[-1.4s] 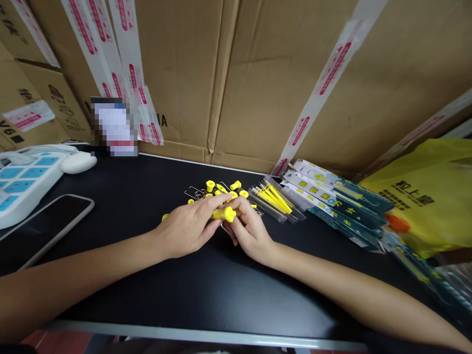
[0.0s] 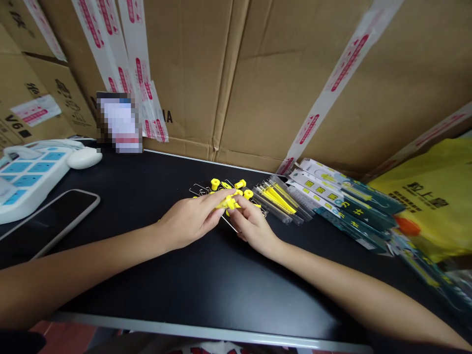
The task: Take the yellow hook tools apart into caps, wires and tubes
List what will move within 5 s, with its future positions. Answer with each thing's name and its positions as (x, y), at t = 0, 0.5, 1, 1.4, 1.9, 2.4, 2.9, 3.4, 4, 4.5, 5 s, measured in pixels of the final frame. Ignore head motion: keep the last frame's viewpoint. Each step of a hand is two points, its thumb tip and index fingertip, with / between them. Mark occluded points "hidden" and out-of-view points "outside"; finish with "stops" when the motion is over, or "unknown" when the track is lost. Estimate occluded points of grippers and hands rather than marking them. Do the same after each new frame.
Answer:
yellow plastic cap: (229, 203) (214, 190) (217, 182) (219, 185) (231, 211) (238, 216) (246, 209) (251, 209) (240, 218) (236, 217) (239, 207)
clear tube with yellow insert: (220, 205) (203, 195) (205, 188) (205, 191) (216, 212) (221, 216) (223, 216) (226, 232) stops
bent metal wire hook: (230, 224) (226, 216) (221, 216) hidden hidden hidden hidden hidden hidden hidden hidden
left hand: (220, 209)/(234, 191) (214, 196)/(215, 188) (211, 191)/(216, 180) (212, 194)/(217, 181) (221, 216)/(225, 205) (221, 221)/(226, 210) (222, 222)/(226, 212) (225, 235)/(223, 228) (223, 235)/(225, 227) (227, 230)/(229, 226) (228, 226)/(226, 226)
right hand: (228, 208)/(225, 212) (228, 208)/(226, 206) (222, 207)/(216, 204) (212, 193)/(212, 193) (235, 219)/(232, 202) (242, 224)/(240, 213) (248, 210)/(246, 205) (253, 203)/(245, 205) (239, 222)/(235, 215) (238, 223)/(233, 213) (243, 209)/(240, 203)

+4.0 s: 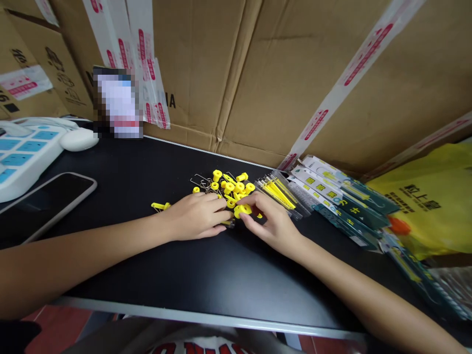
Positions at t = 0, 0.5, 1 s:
yellow plastic cap: (242, 210) (239, 208) (243, 199)
left hand: (224, 226)/(226, 219) (228, 222)/(230, 218) (229, 218)/(227, 217)
right hand: (241, 214)/(237, 207) (241, 215)/(237, 204) (247, 201)/(243, 195)

